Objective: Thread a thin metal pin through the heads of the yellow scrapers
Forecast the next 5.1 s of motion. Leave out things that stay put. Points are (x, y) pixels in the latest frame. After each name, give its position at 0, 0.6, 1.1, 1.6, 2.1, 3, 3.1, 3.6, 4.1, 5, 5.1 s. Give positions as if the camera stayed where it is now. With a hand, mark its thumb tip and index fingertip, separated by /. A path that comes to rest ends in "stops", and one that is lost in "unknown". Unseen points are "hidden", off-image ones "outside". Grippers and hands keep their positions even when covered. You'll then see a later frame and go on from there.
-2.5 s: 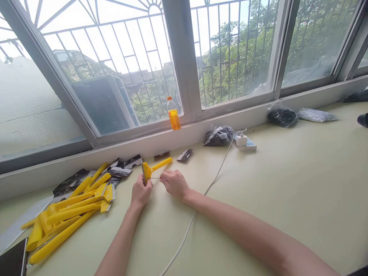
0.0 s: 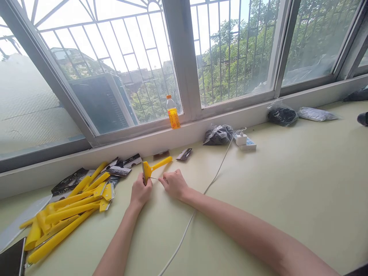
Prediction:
thin metal pin: (155, 179) (155, 179) (155, 179) (155, 179) (155, 179) (156, 179) (156, 179) (155, 179) (158, 169) stops
right hand: (160, 178)/(166, 184) (160, 179)/(167, 185) (160, 179)/(166, 185) (160, 179)/(166, 185) (161, 179)/(166, 185) (161, 180)/(166, 185) (161, 180)/(166, 186) (161, 179)/(166, 185) (164, 171)/(164, 174) (163, 172)/(159, 173) (163, 172)/(159, 173)

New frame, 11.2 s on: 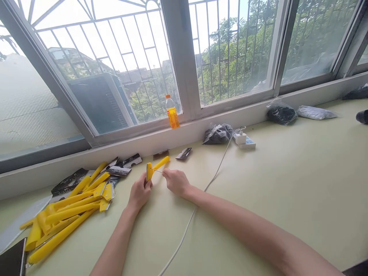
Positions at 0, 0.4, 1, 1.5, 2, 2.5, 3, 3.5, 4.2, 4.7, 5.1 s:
yellow scraper: (156, 166) (155, 165) (158, 167) (156, 167) (157, 166) (159, 166) (165, 167) (166, 166) (174, 161) (168, 166) (164, 179)
thin metal pin: (158, 171) (156, 172) (157, 172) (160, 170) (158, 178) (162, 162) hidden hidden hidden hidden hidden
left hand: (149, 182)/(150, 182) (148, 181)/(149, 181) (153, 180)/(152, 177) (152, 179)/(152, 176) (152, 180)/(152, 177) (156, 179)/(155, 175) (165, 181)/(161, 172) (163, 178)/(161, 174) (139, 178)/(137, 175) (140, 180)/(141, 182) (150, 177)/(149, 179)
right hand: (166, 175)/(164, 180) (163, 173)/(160, 179) (160, 172)/(161, 179) (166, 171)/(168, 178) (164, 177)/(170, 182) (167, 167)/(169, 172) (160, 175)/(167, 177) (161, 176)/(168, 180) (168, 171)/(177, 169) (163, 179)/(168, 180) (158, 186)/(158, 188)

